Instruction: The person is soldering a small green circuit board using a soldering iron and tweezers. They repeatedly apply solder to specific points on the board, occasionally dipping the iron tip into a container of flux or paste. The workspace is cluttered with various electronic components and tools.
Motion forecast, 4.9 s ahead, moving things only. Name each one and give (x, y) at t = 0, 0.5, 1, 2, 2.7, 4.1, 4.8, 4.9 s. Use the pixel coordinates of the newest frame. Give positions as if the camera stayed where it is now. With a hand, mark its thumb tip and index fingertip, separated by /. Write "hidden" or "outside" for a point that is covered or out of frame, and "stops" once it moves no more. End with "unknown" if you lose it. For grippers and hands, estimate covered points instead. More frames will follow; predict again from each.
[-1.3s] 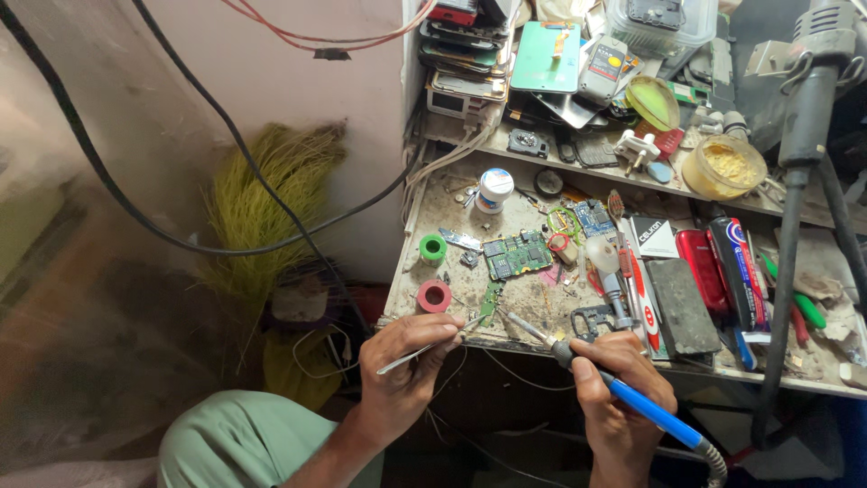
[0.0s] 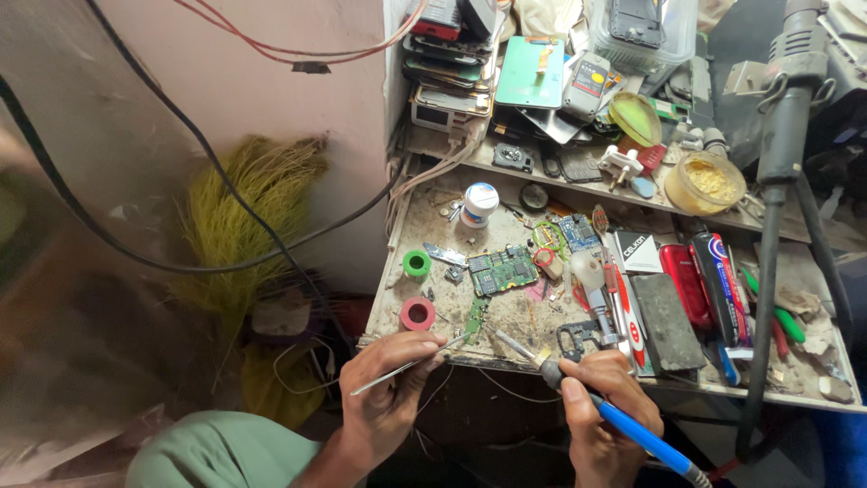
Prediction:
blue-handled soldering iron: (604, 409) (599, 406) (588, 394) (551, 402) (562, 396) (570, 374) (581, 364) (580, 362)
metal tweezers: (408, 366) (409, 364) (411, 361) (432, 348) (423, 362) (378, 376) (454, 230) (454, 230)
left hand: (441, 356)/(432, 346) (439, 355)/(431, 345) (441, 351)/(431, 339) (445, 348)/(430, 338) (447, 350)/(433, 342) (414, 365)/(401, 357) (436, 239)/(450, 227) (437, 239)/(443, 234)
right hand: (567, 386)/(568, 364) (563, 382)/(564, 361) (562, 370)/(566, 353) (567, 399)/(569, 387) (575, 390)/(574, 380) (530, 346)/(554, 311) (544, 323)/(561, 299) (545, 321)/(561, 299)

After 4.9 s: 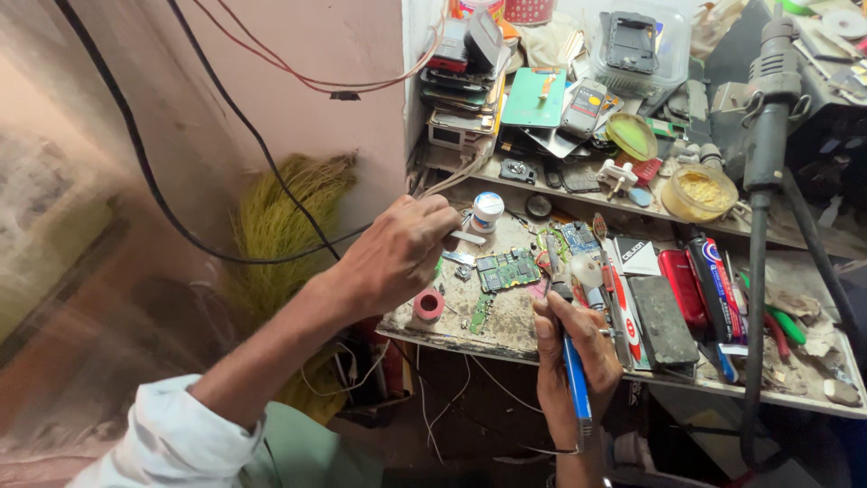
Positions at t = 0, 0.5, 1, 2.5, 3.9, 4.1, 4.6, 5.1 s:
metal tweezers: (458, 233) (452, 235) (457, 224) (473, 269) (402, 321) (285, 341) (357, 334) (360, 342)
large green phone motherboard: (508, 270) (508, 270) (508, 270) (505, 269) (506, 252) stops
left hand: (444, 241)/(449, 237) (442, 247)/(443, 236) (444, 221)/(450, 221) (478, 285)/(465, 254) (427, 279)/(414, 265) (326, 287)/(357, 281) (347, 307)/(395, 307) (397, 328)/(390, 306)
right hand: (539, 316)/(553, 295) (542, 315)/(557, 294) (544, 316)/(559, 292) (550, 315)/(566, 293) (564, 316)/(580, 294) stops

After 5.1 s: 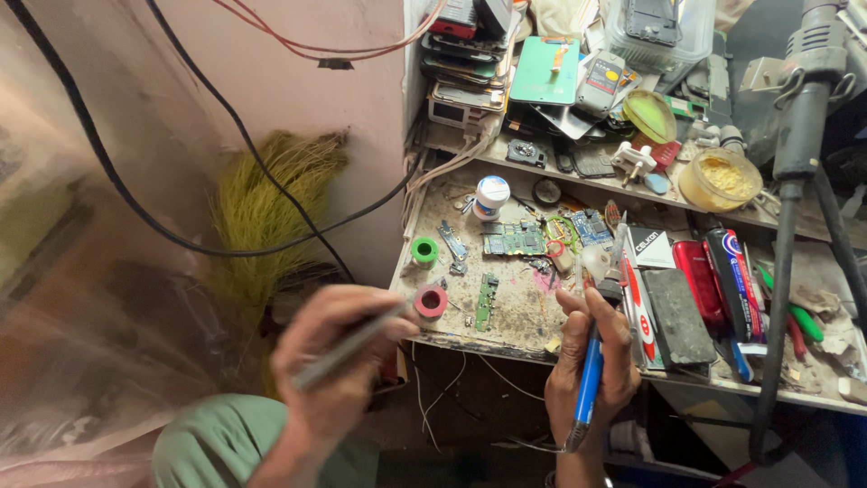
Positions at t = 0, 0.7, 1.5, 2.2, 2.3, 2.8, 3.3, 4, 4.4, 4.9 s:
blue-handled soldering iron: (595, 352) (589, 350) (587, 350) (600, 346) (602, 350) (579, 359) (628, 357) (623, 356) (611, 355) (603, 352)
metal tweezers: (355, 344) (419, 360) (450, 366) (342, 311) (337, 315) (421, 356) (426, 365) (445, 350) (442, 356) (434, 357)
left hand: (397, 327)/(389, 303) (439, 358)/(443, 335) (465, 356)/(468, 336) (360, 306)/(350, 295) (358, 307)/(349, 295) (449, 348)/(438, 335) (455, 352)/(446, 338) (467, 332)/(461, 315) (467, 339)/(462, 320) (465, 347)/(452, 336)
right hand: (576, 314)/(591, 290) (575, 311)/(593, 291) (571, 312)/(585, 292) (575, 321)/(596, 295) (577, 328)/(602, 296) (551, 322)/(561, 304) (595, 328)/(591, 314) (589, 328)/(586, 317) (580, 330)/(583, 313) (571, 330)/(571, 310)

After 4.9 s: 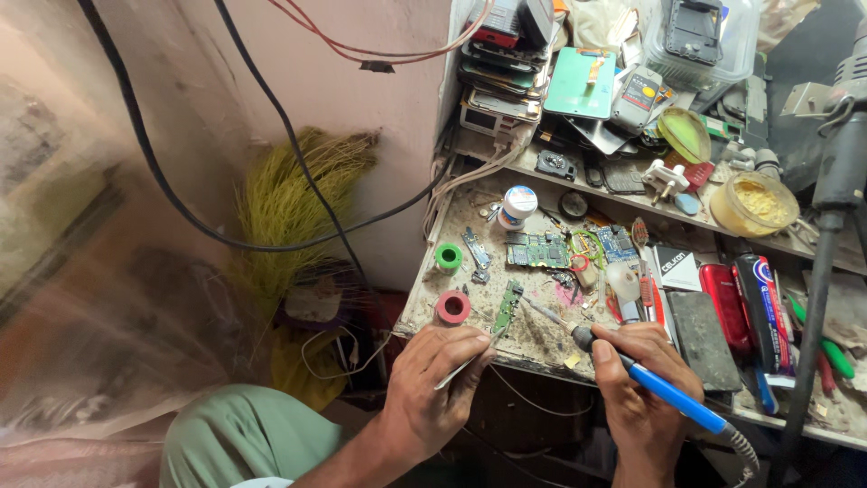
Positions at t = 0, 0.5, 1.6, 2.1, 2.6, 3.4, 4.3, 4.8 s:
blue-handled soldering iron: (634, 370) (633, 371) (638, 370) (634, 370) (640, 370) (633, 369) (613, 352) (584, 345)
metal tweezers: (462, 363) (458, 360) (459, 357) (450, 355) (457, 356) (458, 355) (460, 360) (475, 342)
left hand: (493, 355)/(482, 344) (487, 351)/(476, 337) (487, 349)/(476, 338) (484, 351)/(472, 338) (486, 350)/(475, 338) (488, 350)/(474, 339) (490, 347)/(476, 337) (489, 336)/(475, 329)
right hand: (601, 345)/(602, 325) (598, 345)/(600, 327) (601, 344)/(602, 326) (601, 344)/(603, 326) (603, 349)/(609, 328) (599, 347)/(602, 327) (583, 340)/(583, 326) unknown

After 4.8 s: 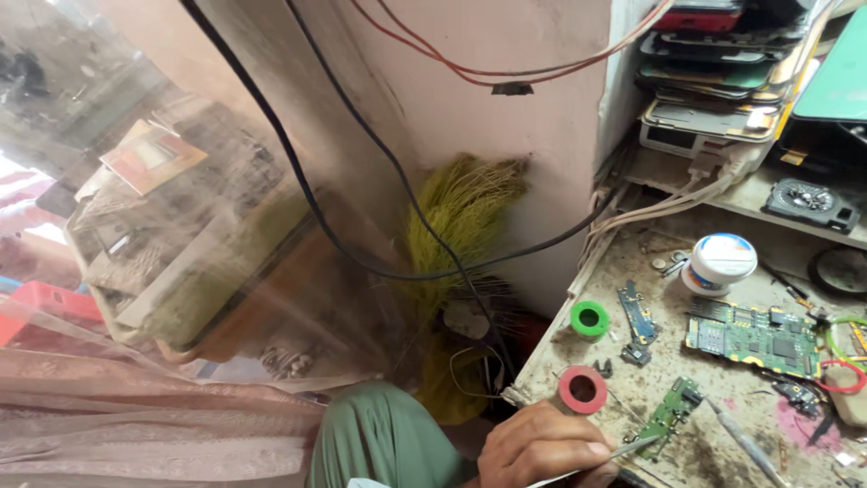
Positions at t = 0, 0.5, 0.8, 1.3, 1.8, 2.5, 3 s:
metal tweezers: (596, 461) (565, 457) (562, 466) (564, 483) (566, 487) (559, 478) hidden
left hand: (622, 459)/(598, 444) (602, 448)/(579, 437) (606, 465)/(589, 448) outside/(590, 475) outside/(594, 475) outside/(593, 465) outside

